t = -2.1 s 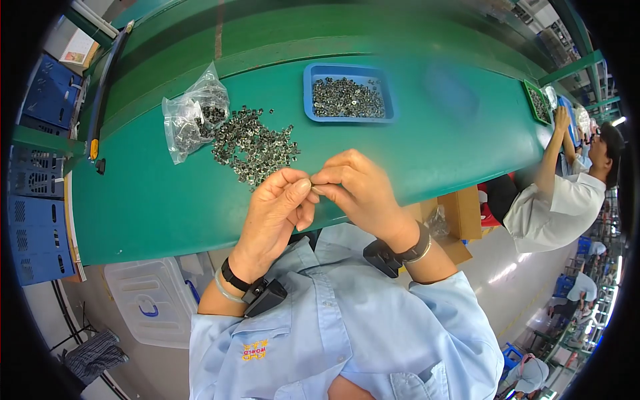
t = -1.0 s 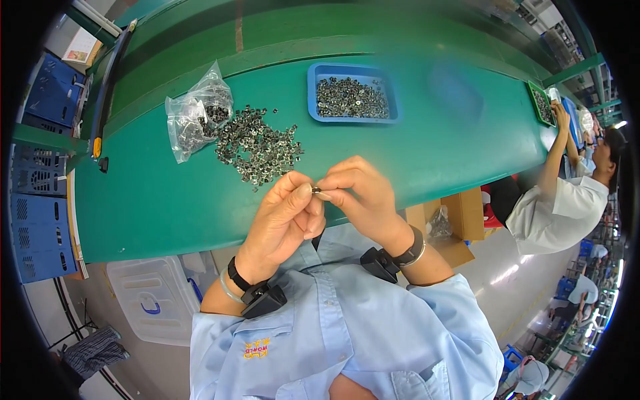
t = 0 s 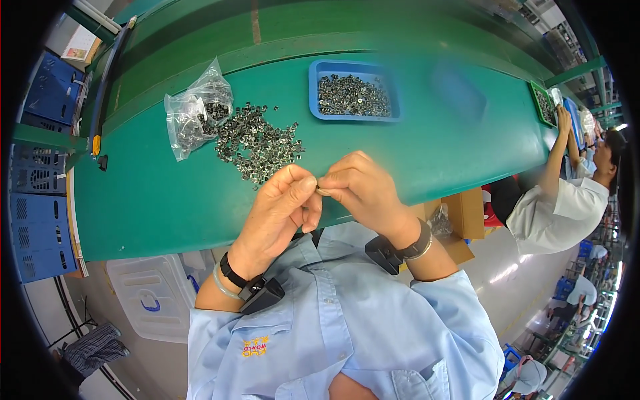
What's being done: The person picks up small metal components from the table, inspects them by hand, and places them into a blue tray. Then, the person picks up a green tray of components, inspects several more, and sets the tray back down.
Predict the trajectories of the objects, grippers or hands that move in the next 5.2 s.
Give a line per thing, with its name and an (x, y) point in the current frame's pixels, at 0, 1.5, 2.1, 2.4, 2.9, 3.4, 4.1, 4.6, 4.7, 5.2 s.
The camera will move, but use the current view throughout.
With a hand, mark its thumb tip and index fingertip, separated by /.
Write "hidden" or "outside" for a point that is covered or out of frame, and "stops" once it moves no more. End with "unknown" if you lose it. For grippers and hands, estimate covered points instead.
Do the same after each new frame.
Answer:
small metal component: (318, 186) (327, 179) (330, 176) hidden hidden hidden hidden hidden hidden hidden
small metal component: hidden hidden hidden hidden hidden (304, 169) (310, 177) (309, 180) stops
left hand: (307, 178)/(311, 187) (311, 169)/(319, 188) (315, 171)/(325, 183) (288, 179)/(299, 177) (283, 184)/(293, 183) (295, 165)/(304, 165) (302, 176)/(311, 174) (294, 178)/(310, 176) (294, 178)/(311, 176) (301, 180)/(312, 182)
right hand: (323, 190)/(325, 183) (328, 182)/(330, 180) (335, 176)/(335, 176) (354, 106)/(352, 98) (312, 127)/(308, 117) (312, 174)/(312, 162) (316, 187)/(316, 173) stops

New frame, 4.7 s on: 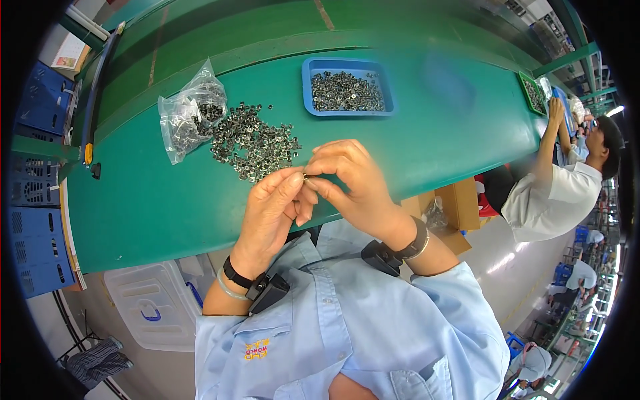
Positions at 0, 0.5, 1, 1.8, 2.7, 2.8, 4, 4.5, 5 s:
small metal component: hidden hidden hidden hidden hidden hidden (291, 128) (312, 172) (313, 179)
left hand: (293, 174)/(309, 172) (300, 177)/(310, 178) (300, 179)/(307, 181) (300, 178)/(307, 183) (304, 177)/(308, 188) (304, 177)/(309, 188) (282, 183)/(294, 178) (298, 169)/(313, 173) (302, 174)/(310, 176)
right hand: (313, 184)/(313, 169) (313, 185)/(315, 172) (316, 187)/(317, 176) (318, 187)/(320, 177) (320, 191)/(324, 184) (320, 190)/(325, 183) (302, 128)/(296, 119) (320, 179)/(319, 166) (321, 185)/(320, 174)

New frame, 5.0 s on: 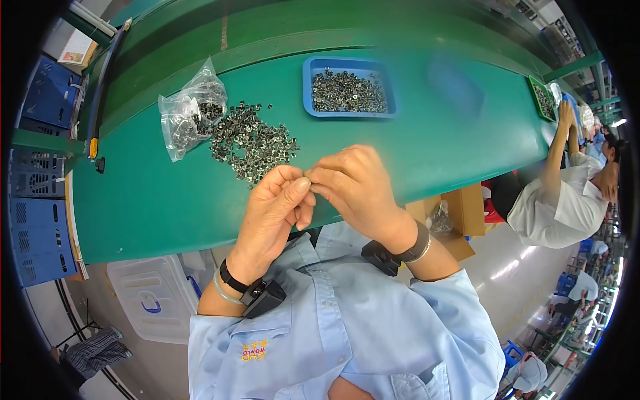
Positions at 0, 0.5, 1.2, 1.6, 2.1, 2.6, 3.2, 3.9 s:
small metal component: (309, 181) (306, 186) (307, 190) (310, 189) (312, 195) (314, 194) (326, 169) hidden
left hand: (297, 176)/(306, 178) (294, 179)/(304, 181) (296, 184)/(301, 186) (298, 184)/(303, 189) (297, 187)/(305, 196) (302, 185)/(305, 195) (294, 177)/(303, 182) (275, 188)/(283, 189)
right hand: (317, 187)/(315, 176) (315, 190)/(311, 180) (314, 193)/(316, 187) (316, 194)/(317, 186) (317, 201)/(320, 194) (316, 200)/(319, 193) (333, 165)/(334, 158) (307, 153)/(308, 144)

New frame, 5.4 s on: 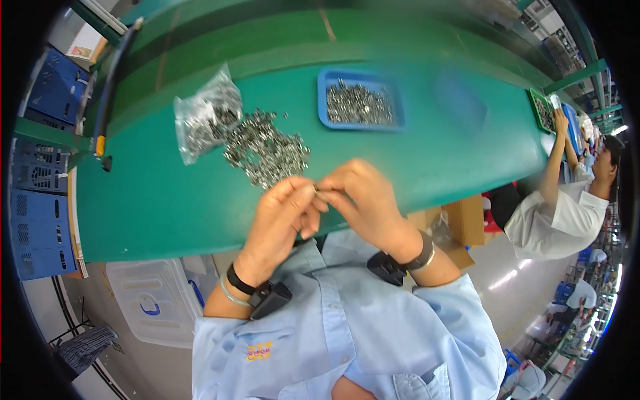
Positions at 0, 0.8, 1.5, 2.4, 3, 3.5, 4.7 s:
small metal component: (316, 188) (325, 198) (325, 197) (326, 202) stops
right hand: (325, 199)/(328, 189) (330, 203)/(333, 196) (330, 203)/(331, 196) (327, 208)/(332, 202) (329, 211)/(336, 205) (329, 206)/(334, 201) (327, 207)/(331, 201)

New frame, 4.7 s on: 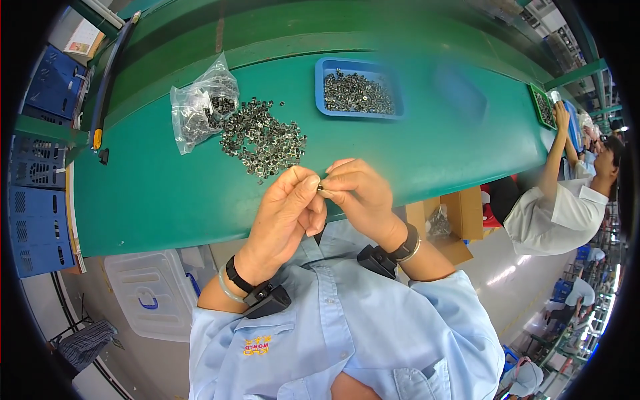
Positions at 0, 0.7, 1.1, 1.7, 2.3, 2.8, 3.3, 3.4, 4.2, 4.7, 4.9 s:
small metal component: (321, 187) (333, 148) hidden hidden hidden hidden hidden hidden hidden hidden hidden
small metal component: hidden hidden (308, 137) (314, 167) (316, 176) (314, 180) (314, 182) (315, 183) (324, 182) (321, 185) (321, 191)
left hand: (309, 176)/(315, 186) (308, 168)/(319, 169) (282, 179)/(292, 175) (300, 164)/(312, 168) (303, 174)/(315, 179) (303, 175)/(312, 178) (304, 177)/(313, 179) (303, 177)/(313, 180) (306, 178)/(321, 187) (310, 182)/(316, 189) (311, 183)/(317, 189)
right hand: (321, 192)/(326, 186) (341, 148)/(341, 140) (322, 142)/(314, 132) (323, 170)/(318, 161) (322, 183)/(321, 172) (319, 184)/(320, 174) unknown

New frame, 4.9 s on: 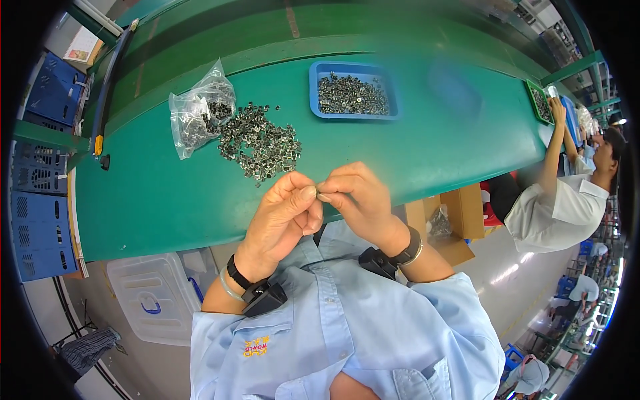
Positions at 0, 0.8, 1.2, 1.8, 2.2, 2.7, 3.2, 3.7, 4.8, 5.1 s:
small metal component: hidden hidden hidden hidden hidden (301, 145) (314, 168) (309, 180) (312, 186) (310, 189)
left hand: (306, 185)/(313, 190) (302, 182)/(311, 191) (306, 187)/(309, 196) (308, 179)/(313, 193) (291, 173)/(301, 171) (275, 185)/(285, 181) (300, 171)/(311, 170) (298, 176)/(312, 178) (299, 183)/(304, 190) (296, 183)/(304, 191)
right hand: (320, 197)/(324, 189) (321, 196)/(326, 188) (321, 201)/(324, 196) (323, 197)/(328, 190) (346, 137)/(350, 132) (311, 147)/(309, 138) (321, 173)/(317, 158) (316, 185)/(313, 172) (316, 192)/(316, 184) (317, 195)/(318, 186)

